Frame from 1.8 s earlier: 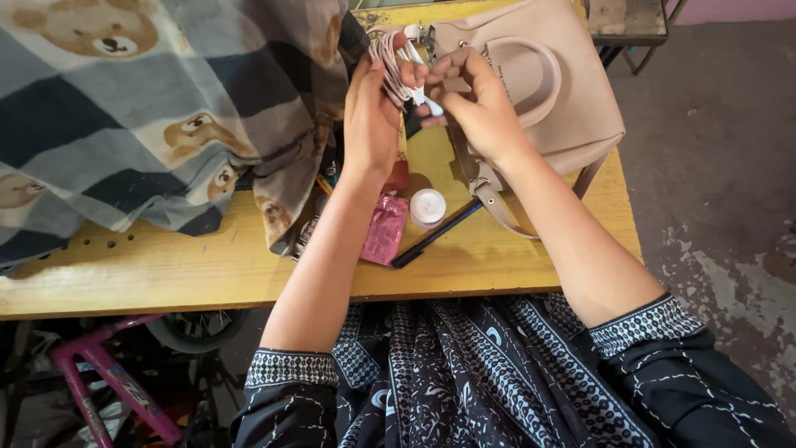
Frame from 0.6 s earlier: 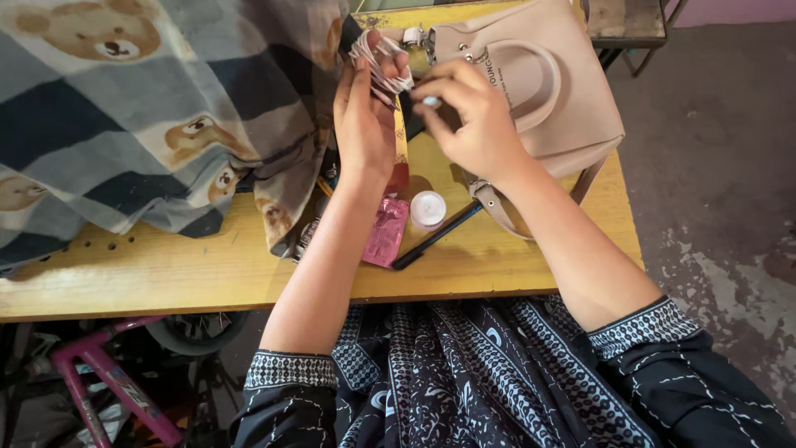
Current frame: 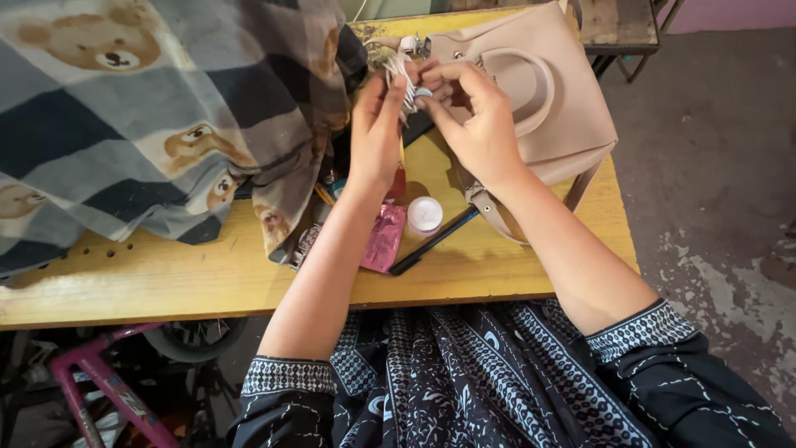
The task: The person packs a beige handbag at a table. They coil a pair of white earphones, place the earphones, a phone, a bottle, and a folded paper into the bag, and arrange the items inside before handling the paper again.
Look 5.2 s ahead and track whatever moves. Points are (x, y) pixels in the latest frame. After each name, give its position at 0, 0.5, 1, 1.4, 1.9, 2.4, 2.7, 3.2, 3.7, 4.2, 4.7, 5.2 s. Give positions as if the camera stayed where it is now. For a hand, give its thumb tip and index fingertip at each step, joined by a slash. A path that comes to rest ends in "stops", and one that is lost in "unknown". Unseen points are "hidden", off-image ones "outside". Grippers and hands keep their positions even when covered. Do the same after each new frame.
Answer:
white earphones: (403, 85) (412, 80) (432, 85) (433, 83) (447, 68) (434, 89) (434, 84) (432, 95) (437, 92) (436, 87) (426, 91) (387, 81)
left hand: (398, 80)/(415, 66) (388, 85)/(426, 62) (411, 93)/(437, 72) (434, 107)/(433, 92) (423, 92)/(424, 71) (429, 103)/(425, 45) (422, 98)/(424, 60) (424, 107)/(422, 58) (435, 106)/(434, 74) (436, 99)/(432, 64) (427, 102)/(429, 80) (389, 85)/(395, 74)
right hand: (425, 102)/(428, 80) (417, 120)/(422, 81) (433, 111)/(440, 93) (443, 107)/(442, 87) (455, 93)/(460, 78) (452, 110)/(446, 86) (444, 102)/(450, 79) (447, 115)/(442, 92) (455, 106)/(454, 84) (455, 98)/(450, 77) (447, 102)/(450, 64) (450, 153)/(461, 79)

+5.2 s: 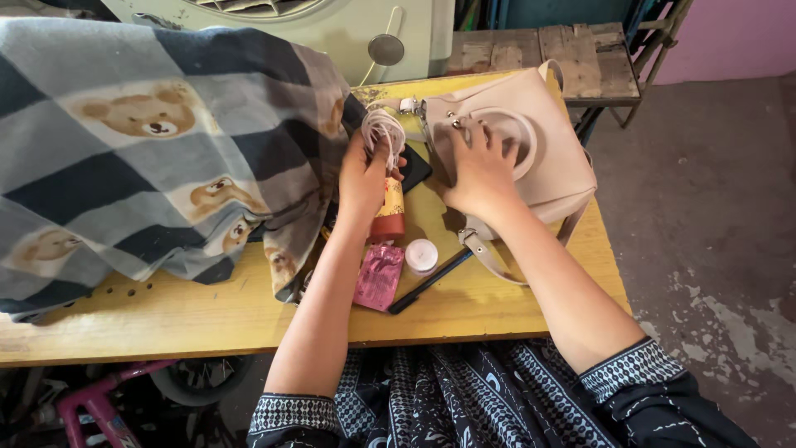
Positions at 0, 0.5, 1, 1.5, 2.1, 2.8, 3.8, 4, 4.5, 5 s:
white earphones: (383, 133) (398, 140) (433, 150) (483, 129) hidden hidden hidden hidden hidden (495, 156)
beige handbag: (511, 152) (512, 150) (513, 142) (522, 140) (526, 155) (526, 156) (509, 159) (503, 158) (512, 155) (513, 155)
left hand: (385, 137)/(391, 127) (396, 142)/(387, 118) (432, 155)/(426, 131) (480, 133)/(479, 116) (476, 162)/(476, 157) (466, 165)/(470, 146) (416, 153)/(423, 138) (449, 163)/(447, 143) (509, 194)/(498, 146) (498, 175)/(489, 144)
right hand: (442, 195)/(449, 130) (463, 153)/(468, 149) (503, 118)/(500, 107) (518, 110)/(517, 100) (502, 124)/(499, 112) (495, 129)/(491, 113) (464, 151)/(458, 132) (488, 126)/(479, 110) (522, 120)/(510, 105) (525, 116)/(513, 100)

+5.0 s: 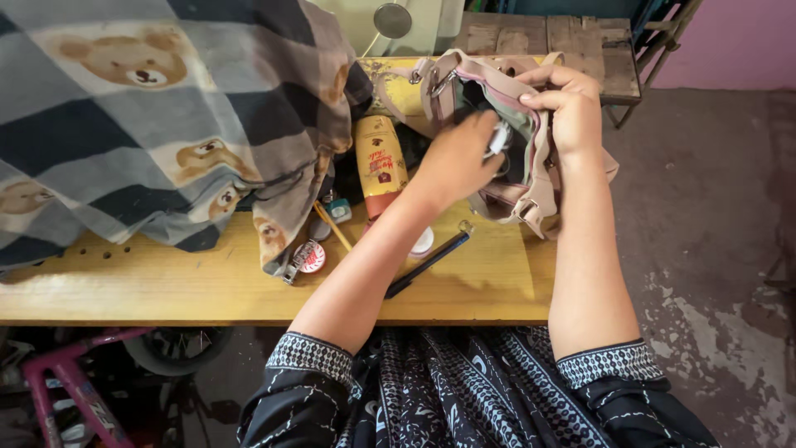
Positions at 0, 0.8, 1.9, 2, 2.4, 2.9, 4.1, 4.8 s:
white earphones: (498, 138) (479, 121) (447, 100) (445, 99) (441, 110) (442, 111) (410, 79) (436, 96)
beige handbag: (516, 137) (516, 136) (518, 142) (521, 141) (525, 135) (529, 134) (506, 127) (493, 130)
folded yellow paper: hidden hidden (480, 127) (476, 123) (466, 124) (482, 148) (482, 148) hidden
left hand: (499, 158)/(492, 126) (473, 126)/(472, 105) (441, 100)/(439, 80) (439, 98)/(442, 85) (437, 107)/(436, 93) (441, 104)/(442, 101) (414, 90)/(420, 86) (455, 112)/(466, 109)
right hand: (529, 99)/(519, 82) (526, 100)/(515, 83) (514, 104)/(509, 93) (517, 110)/(496, 115) (483, 143)/(486, 132) (506, 141)/(507, 128) (515, 96)/(501, 86) (463, 165)/(494, 121)

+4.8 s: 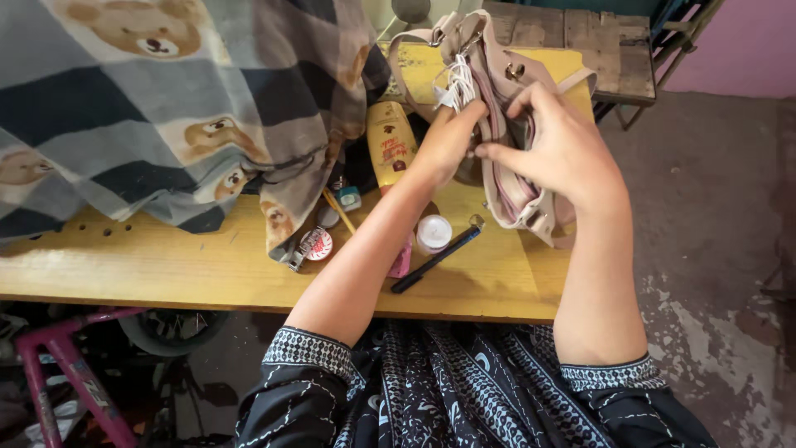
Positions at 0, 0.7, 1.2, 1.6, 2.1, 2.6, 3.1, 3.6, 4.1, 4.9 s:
white earphones: (459, 85) (458, 84) (495, 51) (523, 87) (509, 114) (505, 120) (493, 148) hidden hidden hidden
beige handbag: (516, 124) (526, 113) (531, 107) (525, 107) (525, 108) (516, 112) (510, 109) (509, 119) (543, 104) (534, 137)
left hand: (477, 102)/(487, 101) (474, 110)/(475, 96) (513, 85)/(516, 76) (514, 115)/(510, 86) (484, 134)/(484, 134) (483, 120)/(492, 93) (504, 124)/(473, 112) (497, 135)/(495, 138) (514, 116)/(515, 110) (405, 103)/(390, 76)
right hand: (485, 158)/(521, 115) (557, 94)/(561, 85) (561, 94)/(559, 84) (561, 90)/(561, 84) (566, 90)/(558, 79) (548, 96)/(543, 89) (552, 93)/(544, 81) (538, 105)/(531, 95) (569, 78)/(571, 67) (449, 146)/(452, 118)

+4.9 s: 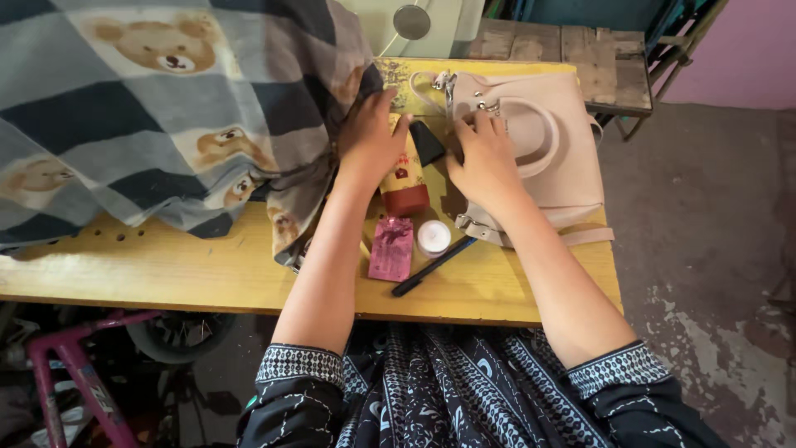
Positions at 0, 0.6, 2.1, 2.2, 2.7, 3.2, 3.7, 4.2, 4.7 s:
dark blue smartphone: (425, 142) (425, 142) (425, 142) (425, 142) (419, 166) (409, 146) (411, 143) (421, 139) (424, 140)
yellow lotion bottle with red cap: (402, 168) (404, 158) (385, 148) (381, 149) (368, 149) stops
left hand: (408, 116)/(394, 91) (411, 120)/(380, 108) (406, 140)/(374, 93) (401, 139)/(371, 97) (427, 142)/(439, 108) (431, 165)/(434, 127) (437, 169)/(437, 131) (440, 177)/(435, 130) (438, 165)/(424, 121)
right hand: (450, 156)/(453, 130) (437, 174)/(428, 141) (441, 154)/(440, 128) (441, 154)/(441, 130) (444, 158)/(447, 125) (446, 160)/(444, 135) (446, 159)/(445, 138) stops

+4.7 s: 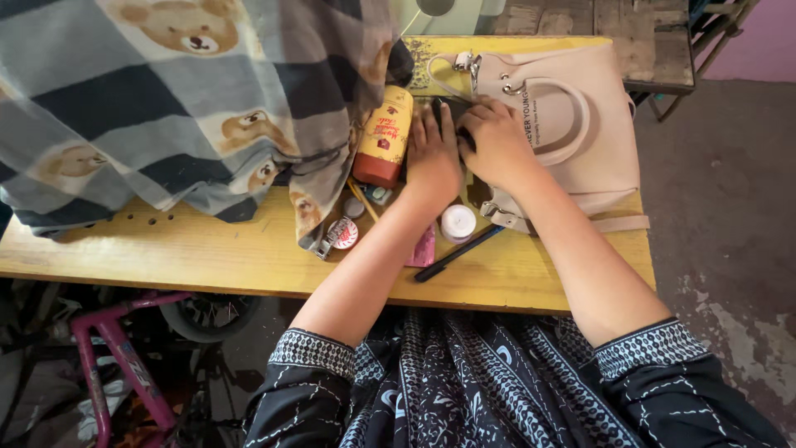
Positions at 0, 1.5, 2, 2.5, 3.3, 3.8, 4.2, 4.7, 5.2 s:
dark blue smartphone: (445, 124) (445, 124) (452, 91) (462, 110) (465, 104) (487, 130) (501, 113) (501, 77) (465, 90)
left hand: (455, 153)/(442, 107) (439, 147)/(441, 107) (452, 91)/(440, 62) (440, 89)/(442, 78) (433, 88)/(438, 75) (486, 119)/(497, 95) (493, 148)/(496, 132) (454, 92)/(456, 88) (420, 75)/(430, 86)
right hand: (464, 144)/(463, 130) (477, 108)/(480, 103) (469, 107)/(477, 58) (447, 123)/(485, 42) (434, 138)/(465, 62) (531, 65)/(532, 89) (563, 55)/(552, 77) (582, 44)/(559, 51) (486, 84)/(505, 51)

